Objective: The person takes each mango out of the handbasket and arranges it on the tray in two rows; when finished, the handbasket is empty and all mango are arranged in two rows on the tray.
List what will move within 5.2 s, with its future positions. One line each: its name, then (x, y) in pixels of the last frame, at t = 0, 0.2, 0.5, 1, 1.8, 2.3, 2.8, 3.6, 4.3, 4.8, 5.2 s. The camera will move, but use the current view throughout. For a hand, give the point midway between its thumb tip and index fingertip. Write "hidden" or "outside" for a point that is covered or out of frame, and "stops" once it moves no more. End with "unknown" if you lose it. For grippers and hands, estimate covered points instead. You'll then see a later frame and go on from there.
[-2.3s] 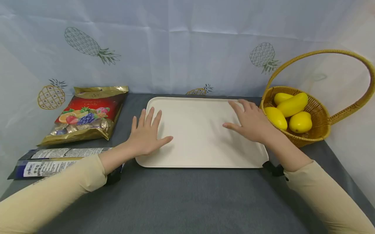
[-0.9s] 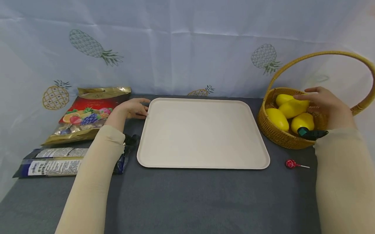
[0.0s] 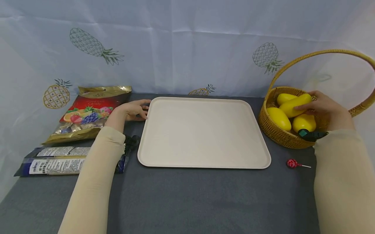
yellow mango: (296, 105) (296, 104) (299, 97) (291, 91) (237, 97) (204, 102) (190, 105) (180, 108) stops
right hand: (306, 99) (301, 98) (306, 87) (298, 83) (236, 87) (207, 92) (190, 95) (179, 98) (179, 97) (180, 97) (190, 82)

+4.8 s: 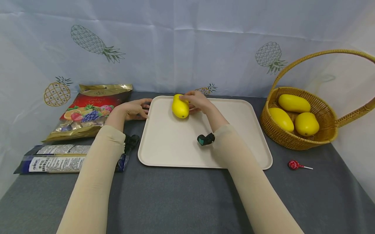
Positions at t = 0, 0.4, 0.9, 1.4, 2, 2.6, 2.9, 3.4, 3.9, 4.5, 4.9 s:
yellow mango: (282, 120) (282, 120) (282, 120) (282, 120) (282, 120) (282, 120) (282, 120) (281, 119) (282, 119) (286, 102) (256, 99)
right hand: (182, 96) (192, 81) (235, 56) (284, 52) (291, 78) (283, 99) (280, 105) (280, 112) (284, 111) (288, 95) (257, 90)

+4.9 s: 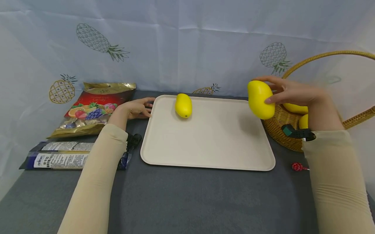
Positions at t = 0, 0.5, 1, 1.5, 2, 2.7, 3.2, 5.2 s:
yellow mango: (261, 99) (224, 103) (211, 105) (206, 106) stops
right hand: (262, 91) (223, 95) (210, 96) (207, 97) (205, 97) (209, 96) (226, 85) (318, 82)

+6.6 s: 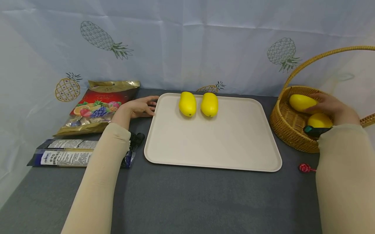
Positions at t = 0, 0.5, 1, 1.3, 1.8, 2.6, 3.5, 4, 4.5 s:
yellow mango: (305, 103) (303, 104) (308, 100) (325, 80) (320, 78) (242, 94) (200, 124) (193, 135) (189, 140)
right hand: (312, 100) (308, 102) (316, 93) (332, 74) (328, 70) (246, 88) (200, 118) (192, 128) (187, 132)

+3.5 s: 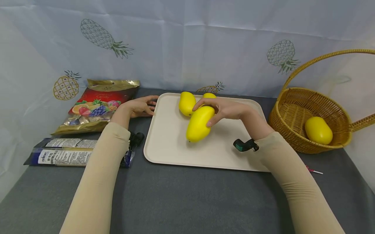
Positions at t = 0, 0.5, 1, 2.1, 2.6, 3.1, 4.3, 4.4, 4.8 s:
yellow mango: (200, 124) (193, 135) (189, 140) stops
right hand: (200, 117) (192, 128) (187, 131) (194, 122) (207, 114) (241, 94) (313, 84) (313, 85) (317, 99)

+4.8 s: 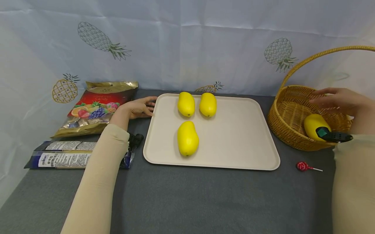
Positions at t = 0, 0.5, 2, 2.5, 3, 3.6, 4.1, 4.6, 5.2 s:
yellow mango: (317, 127) (317, 127) (313, 109) (302, 94) (273, 94) (239, 107) (226, 117) (219, 127) (215, 134)
right hand: (315, 97) (314, 113) (316, 95) (303, 80) (276, 83) (238, 96) (223, 107) (214, 118) (210, 126)

